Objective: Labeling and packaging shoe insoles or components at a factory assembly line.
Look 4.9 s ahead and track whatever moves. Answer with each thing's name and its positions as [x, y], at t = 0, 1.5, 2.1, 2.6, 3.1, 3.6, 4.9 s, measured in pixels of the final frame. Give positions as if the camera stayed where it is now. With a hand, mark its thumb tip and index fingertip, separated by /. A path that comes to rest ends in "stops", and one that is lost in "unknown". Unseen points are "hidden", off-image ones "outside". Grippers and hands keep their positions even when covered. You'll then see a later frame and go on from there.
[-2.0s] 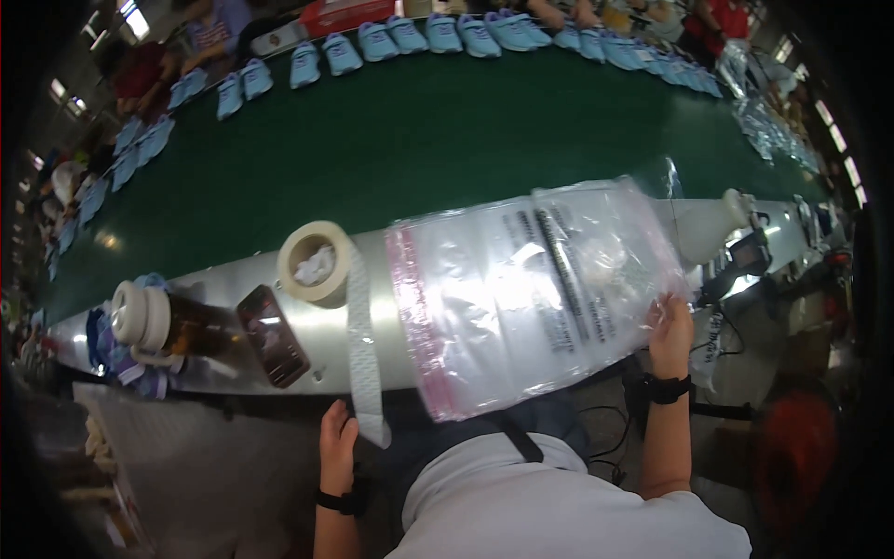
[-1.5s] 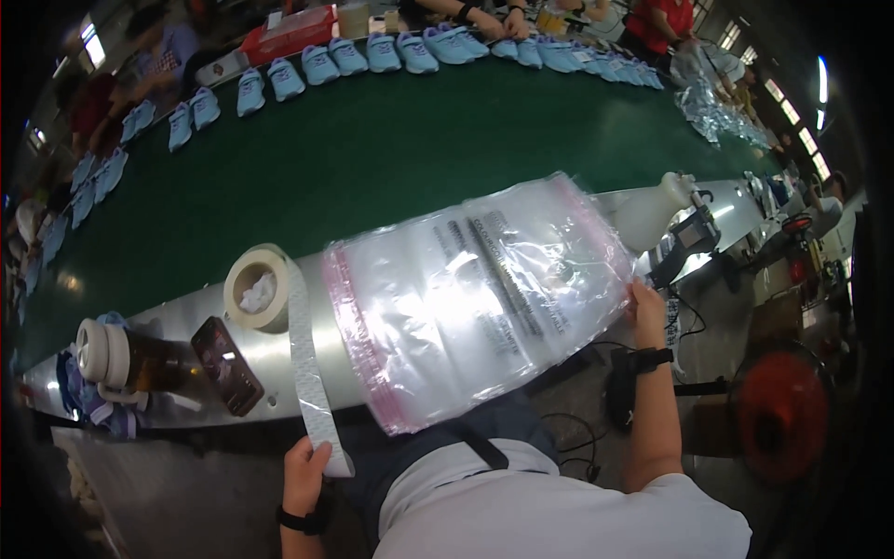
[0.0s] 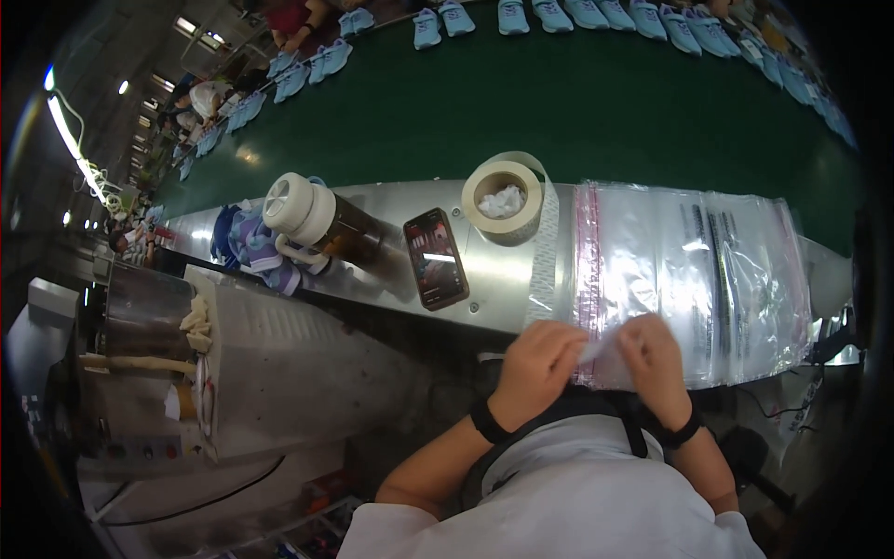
clear plastic bag with pink strip: [645, 284] [646, 280] [649, 280] [656, 272] [681, 289] [676, 286] [756, 279]
small white label: [590, 349] hidden hidden [659, 288] [674, 298] hidden hidden
left hand: [571, 343]/[572, 332] [597, 383]/[598, 355] [601, 379]/[601, 353] [644, 270]/[668, 284] [668, 280]/[669, 287] [546, 302]/[583, 303] [557, 345]/[567, 339]
right hand: [621, 344]/[628, 339] [620, 320]/[640, 297] [649, 302]/[652, 303] [656, 304]/[659, 302] [695, 317]/[692, 306] [651, 349]/[658, 331] [581, 382]/[575, 369]

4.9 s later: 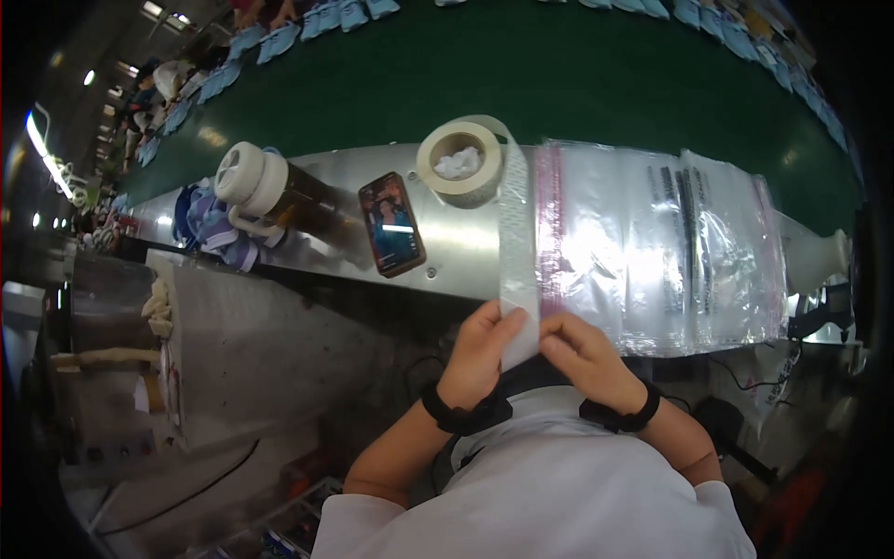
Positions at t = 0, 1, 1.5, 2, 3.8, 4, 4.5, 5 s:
small white label: hidden hidden [511, 364] [571, 364] [572, 357] [569, 349] [577, 283] [562, 255]
left hand: [519, 312]/[530, 305] [490, 272]/[483, 254] [513, 340]/[514, 334] [566, 355]/[568, 309] [567, 352]/[566, 311] [554, 334]/[558, 300] [556, 260]/[572, 275] [564, 232]/[601, 245]
right hand: [545, 350]/[539, 337] [566, 382]/[575, 380] [523, 352]/[525, 348] [581, 288]/[604, 271] [606, 278]/[614, 274] [605, 283]/[615, 274] [596, 295]/[610, 275] [603, 281]/[618, 266]

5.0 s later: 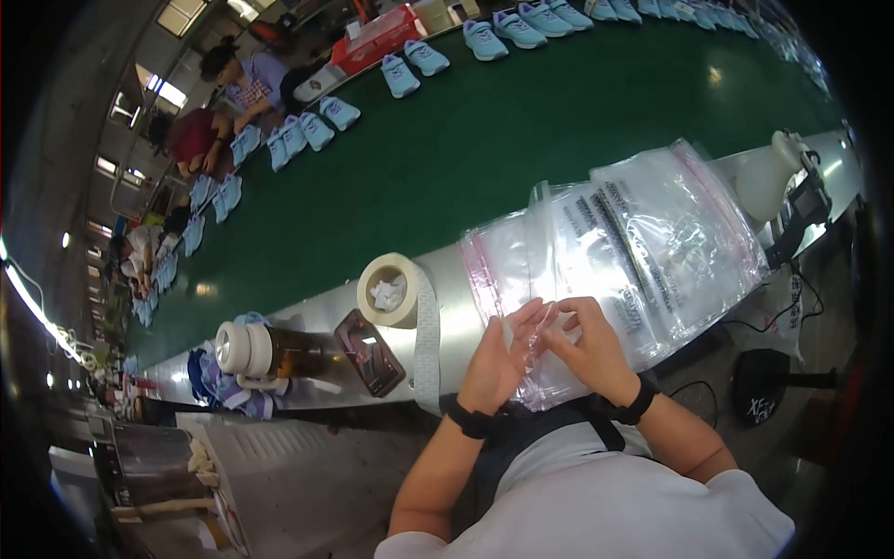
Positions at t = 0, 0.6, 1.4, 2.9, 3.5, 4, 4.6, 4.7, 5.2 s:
clear plastic bag with pink strip: [556, 291] [566, 291] [572, 287] [681, 232] [667, 246] stops
small white label: [506, 330] [489, 338] [583, 286] hidden hidden hidden hidden hidden hidden
small white label: hidden hidden hidden hidden hidden [500, 416] [547, 408] [555, 406] [553, 400]
left hand: [497, 312]/[541, 302] [466, 329]/[507, 322] [588, 276]/[591, 280] [440, 426]/[441, 430] [491, 402]/[477, 397] [493, 392]/[493, 389] [549, 402]/[540, 371] stops
right hand: [553, 333]/[563, 313] [616, 288]/[611, 292] [607, 326]/[602, 304] [759, 261]/[768, 254] [522, 398]/[526, 399] [503, 403]/[516, 399] [549, 332]/[562, 317] [550, 334]/[562, 317] [549, 323]/[557, 317]

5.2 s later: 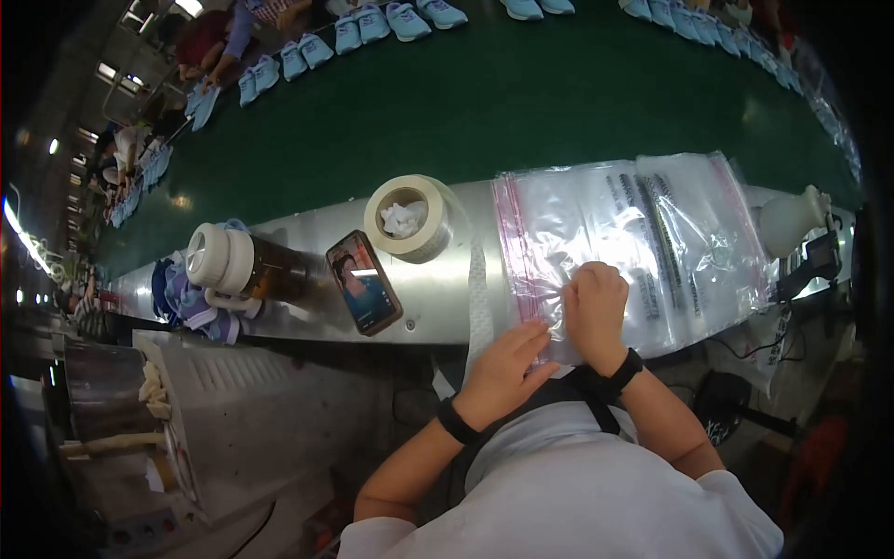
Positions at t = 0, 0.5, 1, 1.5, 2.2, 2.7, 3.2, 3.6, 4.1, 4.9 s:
clear plastic bag with pink strip: [584, 261] [599, 251] [607, 254] [707, 241] stops
small white label: [562, 370] [593, 256] [607, 255] hidden hidden hidden hidden hidden hidden hidden
left hand: [552, 369]/[549, 338] [575, 237]/[604, 250] [605, 234]/[613, 258] [430, 329]/[438, 312] [523, 351]/[534, 342] [412, 255]/[419, 252] [523, 380]/[517, 373] [512, 361]/[511, 369] [512, 354]/[508, 360] [505, 355]/[506, 359]
right hand: [567, 290]/[577, 285] [605, 279]/[608, 284] [621, 306]/[623, 273] [684, 266]/[672, 262] [579, 343]/[569, 334] [570, 370]/[579, 374] [528, 371]/[531, 369] [519, 373]/[531, 369] [516, 368]/[530, 364] [523, 360]/[532, 356]

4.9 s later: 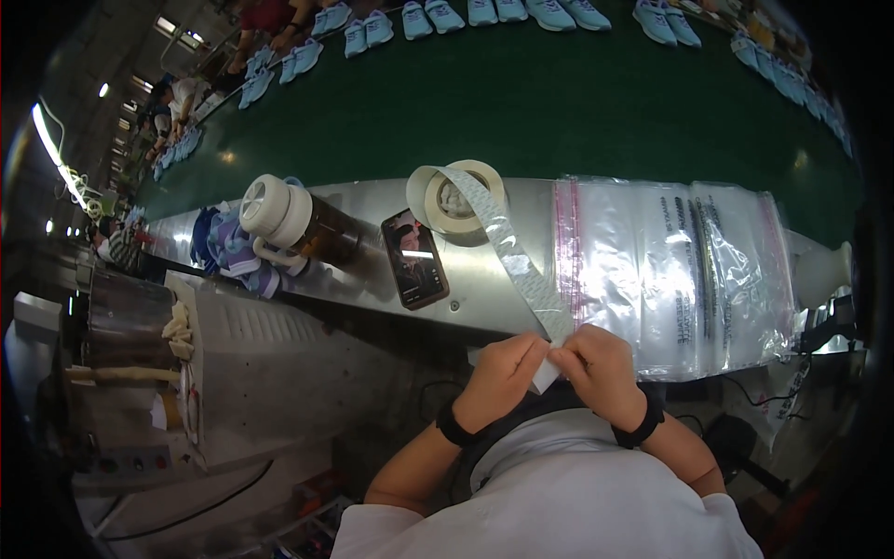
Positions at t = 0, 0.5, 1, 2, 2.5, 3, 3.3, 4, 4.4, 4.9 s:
clear plastic bag with pink strip: [629, 277] [629, 277] [629, 277] [626, 273] [626, 274] [635, 271] [649, 280] [662, 280] [751, 270] [741, 277]
small white label: [545, 373] [554, 357] [523, 316] hidden hidden [634, 285] [631, 282] hidden hidden hidden
left hand: [542, 349]/[541, 354] [555, 353]/[558, 339] [497, 311]/[512, 313] [576, 379]/[578, 339] [575, 376]/[577, 340] [619, 275]/[640, 273] [616, 269]/[629, 269] [564, 297]/[585, 297] [498, 358]/[507, 354] [528, 373]/[535, 375]
right hand: [558, 357]/[568, 354] [561, 351]/[563, 349] [590, 317]/[589, 321] [600, 311]/[614, 303] [601, 307]/[616, 300] [630, 301]/[636, 303] [682, 299]/[678, 308] [636, 336]/[641, 314] [777, 341]/[773, 337] [792, 357]/[798, 350]

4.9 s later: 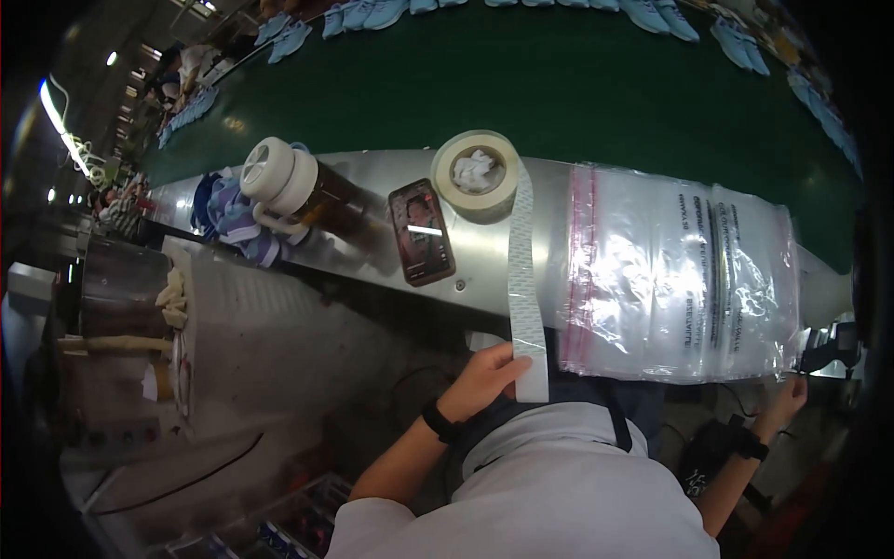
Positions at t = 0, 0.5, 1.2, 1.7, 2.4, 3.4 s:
small white label: hidden hidden hidden [554, 383] [543, 387] [560, 356]
left hand: [530, 361]/[536, 364] [550, 356]/[562, 355] [546, 380]/[553, 361] [546, 375]/[546, 359] [542, 370]/[544, 367] [548, 350]/[549, 331]
right hand: [789, 374]/[795, 368] [580, 357]/[572, 362] [570, 379]/[574, 376] [560, 364]/[558, 362] [545, 377]/[562, 375] [605, 337]/[617, 331]

